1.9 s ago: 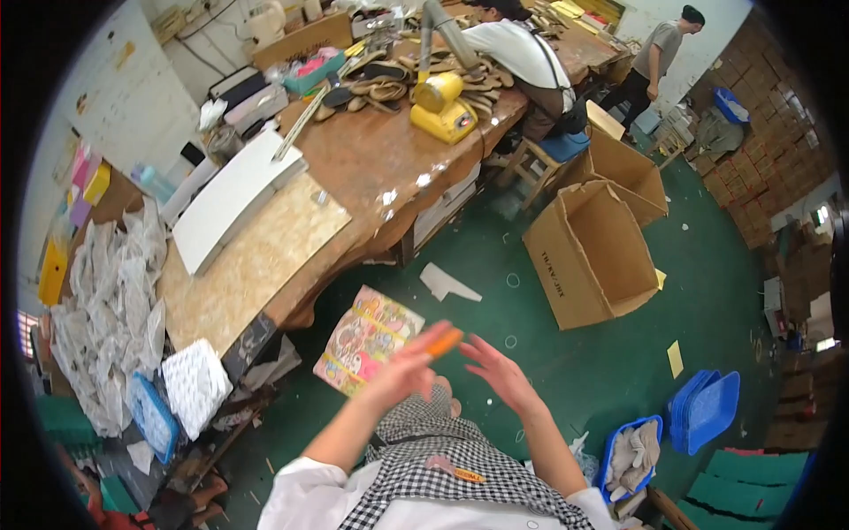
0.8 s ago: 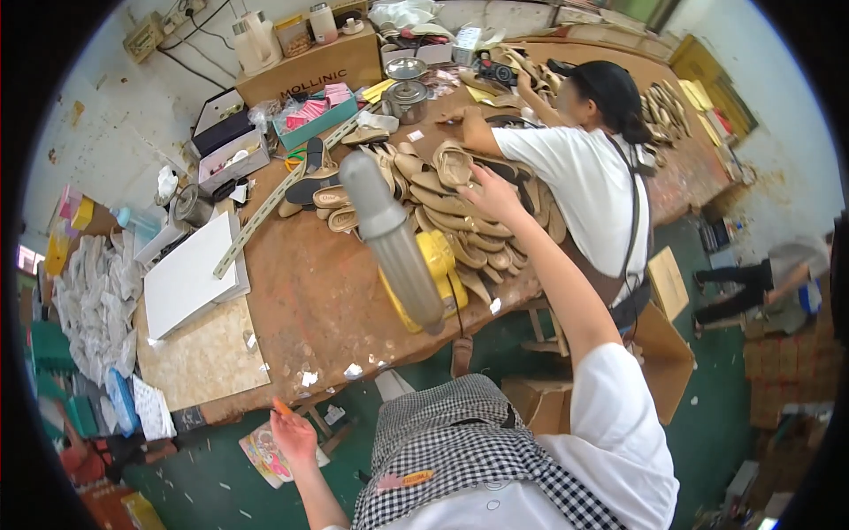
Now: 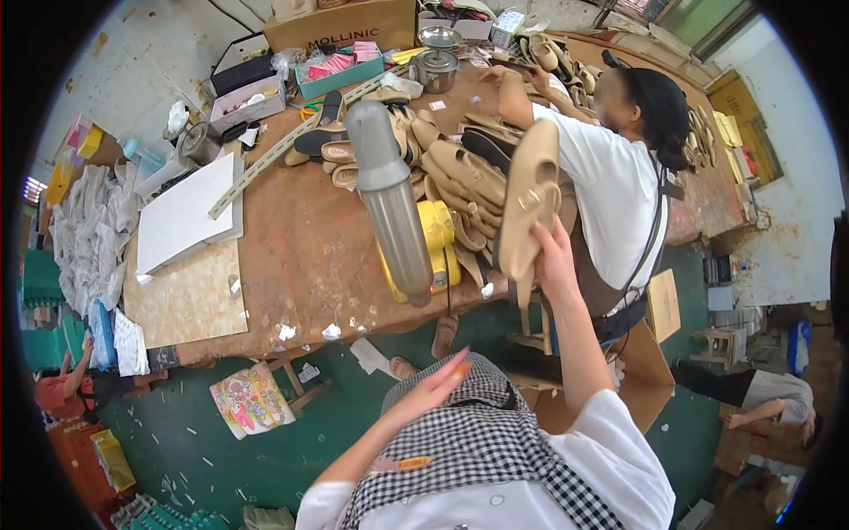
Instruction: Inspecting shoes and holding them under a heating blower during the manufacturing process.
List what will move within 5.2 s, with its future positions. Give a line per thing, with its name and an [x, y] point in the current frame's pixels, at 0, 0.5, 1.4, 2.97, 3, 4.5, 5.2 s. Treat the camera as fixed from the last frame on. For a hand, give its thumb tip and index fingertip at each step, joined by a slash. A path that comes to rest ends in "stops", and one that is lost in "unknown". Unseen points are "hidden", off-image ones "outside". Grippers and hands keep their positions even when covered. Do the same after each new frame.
bunch of beige shoes: [528, 201] [501, 285] [490, 300] [426, 346] [425, 348] [439, 362] [390, 338]
left hand: [459, 374]/[466, 350] [479, 332]/[490, 332] [492, 326]/[485, 315] [397, 381]/[371, 338] [394, 380]/[369, 339] [393, 360]/[408, 355] [403, 376]/[358, 352]
right hand: [534, 223]/[530, 204] [526, 295]/[528, 283] [522, 219]/[524, 202] [487, 312]/[480, 302] [486, 314]/[478, 304] [493, 328]/[482, 311] [482, 326]/[476, 317]

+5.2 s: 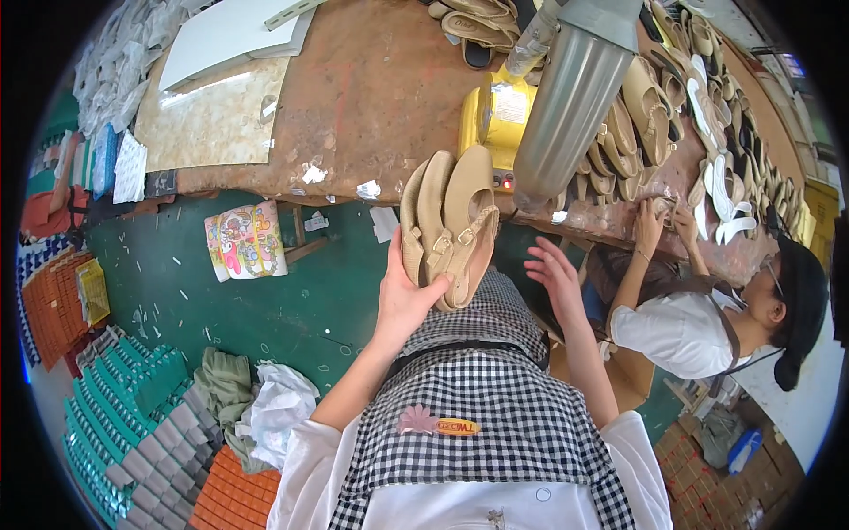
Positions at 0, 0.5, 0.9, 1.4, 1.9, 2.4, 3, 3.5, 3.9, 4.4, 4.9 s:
bunch of beige shoes: [451, 225] [466, 231] [483, 241] [392, 72] [387, 66] stops
bunch of beige shoes: hidden hidden hidden [601, 102] [593, 100] [613, 124] [508, 285] [494, 283] [525, 249] [503, 252] [489, 247]
left hand: [447, 277]/[401, 226] [458, 278]/[425, 225] [449, 282]/[415, 227] [376, 107]/[364, 93] [498, 265]/[500, 262] [610, 190]/[589, 180] [479, 332]/[463, 274] [456, 335]/[440, 276] [482, 283]/[468, 220] [459, 269]/[469, 271] [461, 278]/[449, 250]
right hand: [547, 255]/[540, 240] [579, 280]/[570, 274] [516, 296]/[510, 289] [665, 151]/[677, 140] [616, 130]/[615, 125] [627, 168]/[630, 161] [555, 265]/[552, 248] [561, 246]/[554, 238] [590, 222]/[584, 215] [566, 213]/[569, 193] [583, 222]/[581, 203]

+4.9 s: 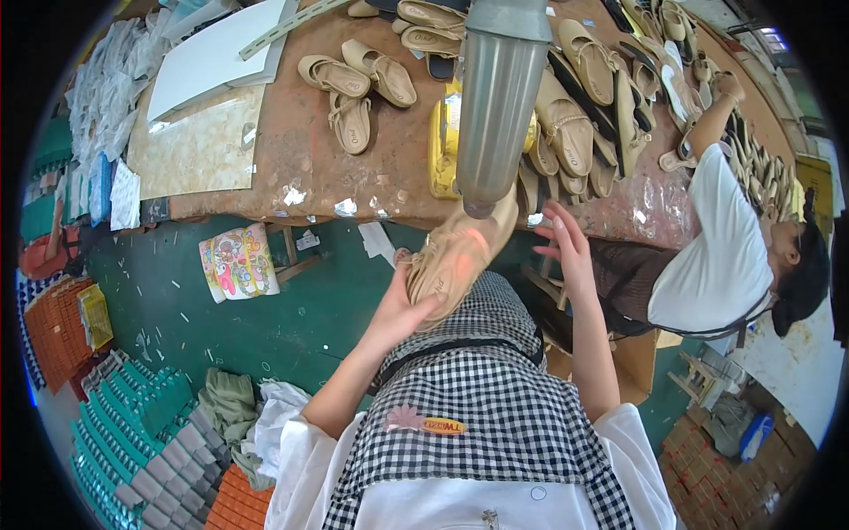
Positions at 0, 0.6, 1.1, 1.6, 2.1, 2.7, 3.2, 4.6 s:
bunch of beige shoes: [458, 256] [440, 255] [389, 223] [426, 225] [488, 276] [450, 222] [353, 170] [357, 121]
bunch of beige shoes: [566, 126] [566, 126] [566, 126] [566, 126] [566, 126] [566, 126] [566, 126] [518, 243]
left hand: [432, 288]/[422, 261] [408, 273]/[410, 263] [378, 255]/[369, 236] [433, 275]/[405, 245] [466, 303]/[454, 269] [402, 236]/[434, 218] [342, 214]/[340, 200] [493, 291]/[489, 267]
right hand: [553, 222]/[552, 203] [494, 193]/[494, 170] [545, 198]/[542, 177] [596, 226]/[595, 205] [525, 232]/[519, 221] [624, 243]/[601, 227] [570, 186]/[578, 173] [570, 169]/[569, 180]

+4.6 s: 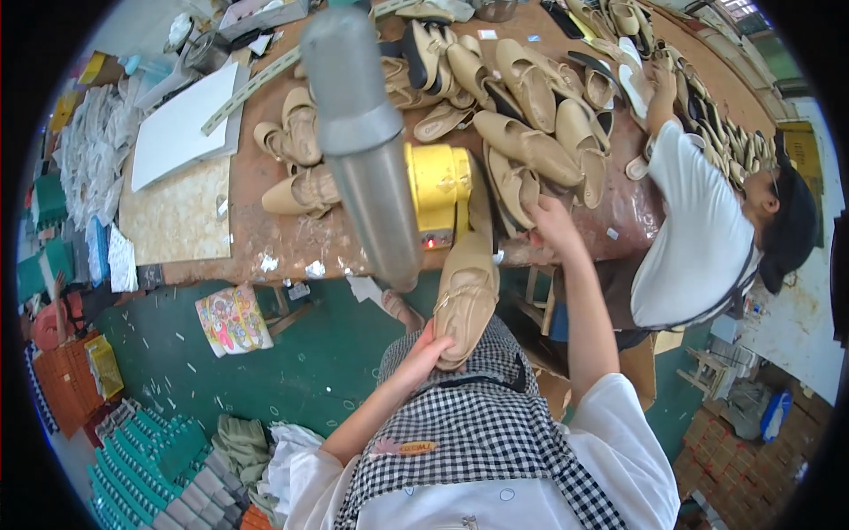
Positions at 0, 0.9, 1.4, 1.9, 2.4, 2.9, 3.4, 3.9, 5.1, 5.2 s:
bunch of beige shoes: [467, 294] [393, 325] [418, 319] [425, 327] [404, 309] [407, 317] [382, 288] [362, 291] [346, 227] [353, 230]
left hand: [453, 339]/[452, 314] [359, 342]/[357, 312] [382, 330]/[394, 311] [389, 335]/[418, 345] [358, 303]/[403, 317] [367, 331]/[387, 325] [373, 315]/[378, 298] [327, 304]/[363, 290] [346, 267]/[344, 235] [352, 270]/[350, 238]
right hand: [524, 205]/[525, 215] [460, 270]/[448, 264] [485, 262]/[476, 262] [456, 242]/[459, 252] [433, 228]/[442, 237] [499, 246]/[479, 235] [560, 254]/[539, 241] [570, 262]/[549, 252] [560, 288]/[554, 272] [558, 289]/[552, 272]

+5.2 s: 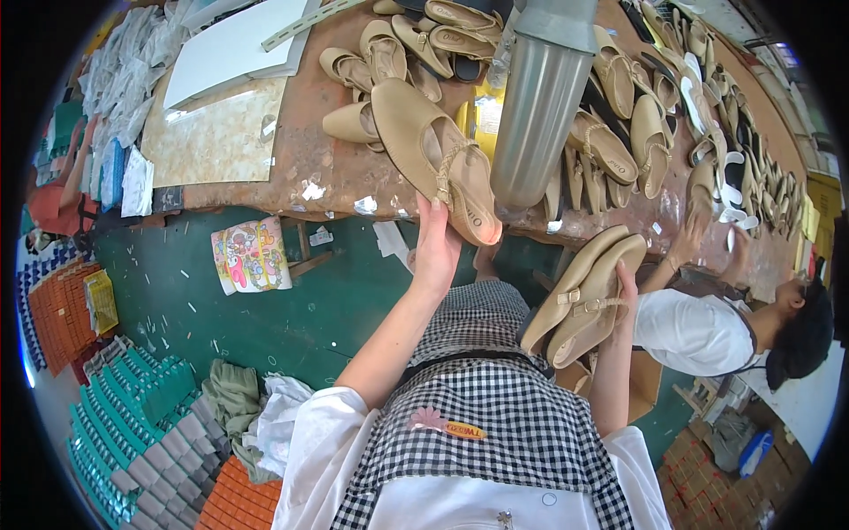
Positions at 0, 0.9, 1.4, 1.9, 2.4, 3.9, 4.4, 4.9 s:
small orange tool: hidden hidden hidden [343, 148] [563, 232] hidden hidden hidden
bunch of beige shoes: [436, 162] [443, 215] [481, 260] [368, 73] hidden [370, 106] stops
bunch of beige shoes: hidden [649, 125] [649, 125] [650, 118] [596, 160] [592, 223] [499, 295] [478, 263]
left hand: [437, 199]/[431, 168] [442, 253]/[420, 227] [459, 301]/[441, 260] [325, 137]/[344, 135] [576, 245]/[566, 223] [558, 279]/[548, 243] [458, 305]/[462, 283] [393, 268]/[411, 257]
right hand: [619, 262]/[612, 247] [637, 243]/[615, 233] [545, 230]/[530, 221] [647, 175]/[656, 158] [607, 190]/[603, 184] [596, 267]/[596, 258] [562, 239]/[543, 230] [550, 238]/[536, 231]

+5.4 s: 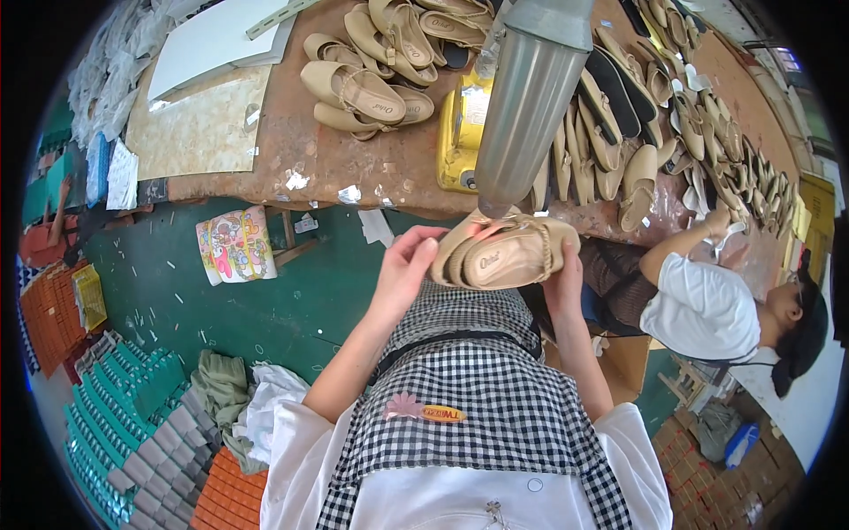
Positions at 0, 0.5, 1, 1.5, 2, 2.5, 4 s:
bunch of beige shoes: [504, 252] [453, 251] [500, 250] [429, 239] [444, 232] [469, 265] [405, 193]
left hand: [432, 238]/[446, 235] [368, 239]/[390, 242] [436, 228]/[450, 237] [423, 259]/[433, 251] [426, 237]/[457, 238] [434, 278]/[415, 240] [413, 216]/[415, 198]
right hand: [569, 239]/[552, 232] [525, 235]/[510, 234] [552, 253]/[538, 250] [524, 208]/[519, 192] [535, 246]/[530, 233] [521, 210]/[505, 204] [596, 233]/[584, 224]

